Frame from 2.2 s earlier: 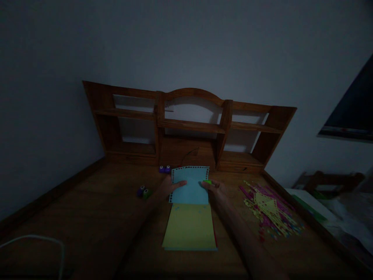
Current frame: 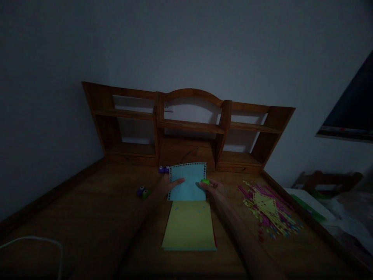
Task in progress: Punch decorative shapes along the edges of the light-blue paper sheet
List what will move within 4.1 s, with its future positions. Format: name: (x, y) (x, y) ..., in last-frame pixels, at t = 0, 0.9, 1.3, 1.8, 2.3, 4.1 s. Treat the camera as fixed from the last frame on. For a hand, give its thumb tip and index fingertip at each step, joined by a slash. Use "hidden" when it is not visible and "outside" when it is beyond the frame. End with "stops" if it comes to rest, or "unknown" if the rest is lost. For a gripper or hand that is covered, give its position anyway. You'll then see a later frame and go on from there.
light-blue paper sheet: (188, 182) (185, 179) (185, 180) (186, 180) (186, 181) (159, 160)
left hand: (184, 179)/(182, 174) (182, 177)/(180, 173) (182, 178)/(180, 174) (182, 178)/(180, 174) (182, 178)/(180, 174) (161, 164)/(161, 162)
right hand: (201, 185)/(201, 182) (200, 186)/(200, 183) (200, 186)/(200, 182) (200, 187)/(199, 182) (200, 186)/(199, 182) (210, 176)/(207, 182)

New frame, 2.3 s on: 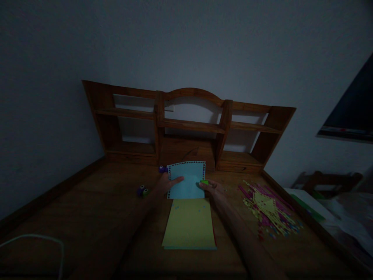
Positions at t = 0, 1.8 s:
light-blue paper sheet: (186, 180) (160, 159)
left hand: (182, 178)/(181, 174) (161, 163)/(161, 162)
right hand: (201, 185)/(199, 182) (211, 176)/(208, 182)

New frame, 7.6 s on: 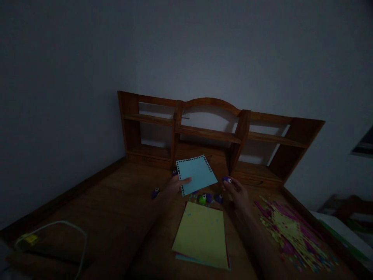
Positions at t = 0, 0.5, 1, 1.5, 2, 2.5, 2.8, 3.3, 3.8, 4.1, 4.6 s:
light-blue paper sheet: (196, 174) (196, 179) (200, 185) stops
purple craft punch: (227, 181) (225, 184) (223, 188) (217, 189) (217, 190) (217, 192) stops
left hand: (190, 179)/(191, 175) (194, 183)/(191, 179) (196, 187)/(194, 185) stops
right hand: (225, 183)/(227, 179) (225, 186)/(226, 180) (226, 184)/(223, 189) (220, 187)/(217, 188) (218, 191)/(216, 188) (216, 193)/(215, 189) (216, 193)/(215, 190) stops

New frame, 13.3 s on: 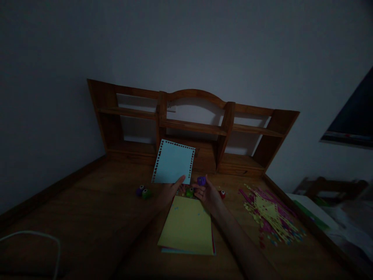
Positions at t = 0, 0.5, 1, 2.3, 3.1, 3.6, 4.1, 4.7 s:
purple craft punch: (202, 181) (188, 201) (187, 202) (183, 197) stops
right hand: (205, 176)/(196, 181) (188, 197)/(189, 200) (187, 197)/(184, 199) (193, 204)/(190, 211) (195, 204)/(192, 210) (194, 202)/(192, 209) (196, 191)/(192, 195) (187, 200)/(184, 193)

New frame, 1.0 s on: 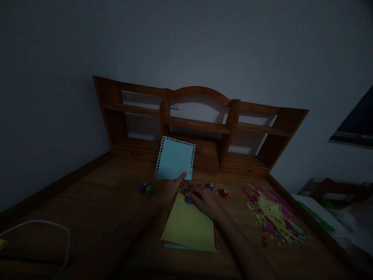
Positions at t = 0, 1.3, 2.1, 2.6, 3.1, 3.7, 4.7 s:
right hand: (189, 194)/(187, 196) (196, 201)/(192, 208) (198, 201)/(195, 207) (197, 200)/(194, 206) (198, 189)/(195, 193) (190, 197)/(187, 190) (185, 200)/(188, 193)

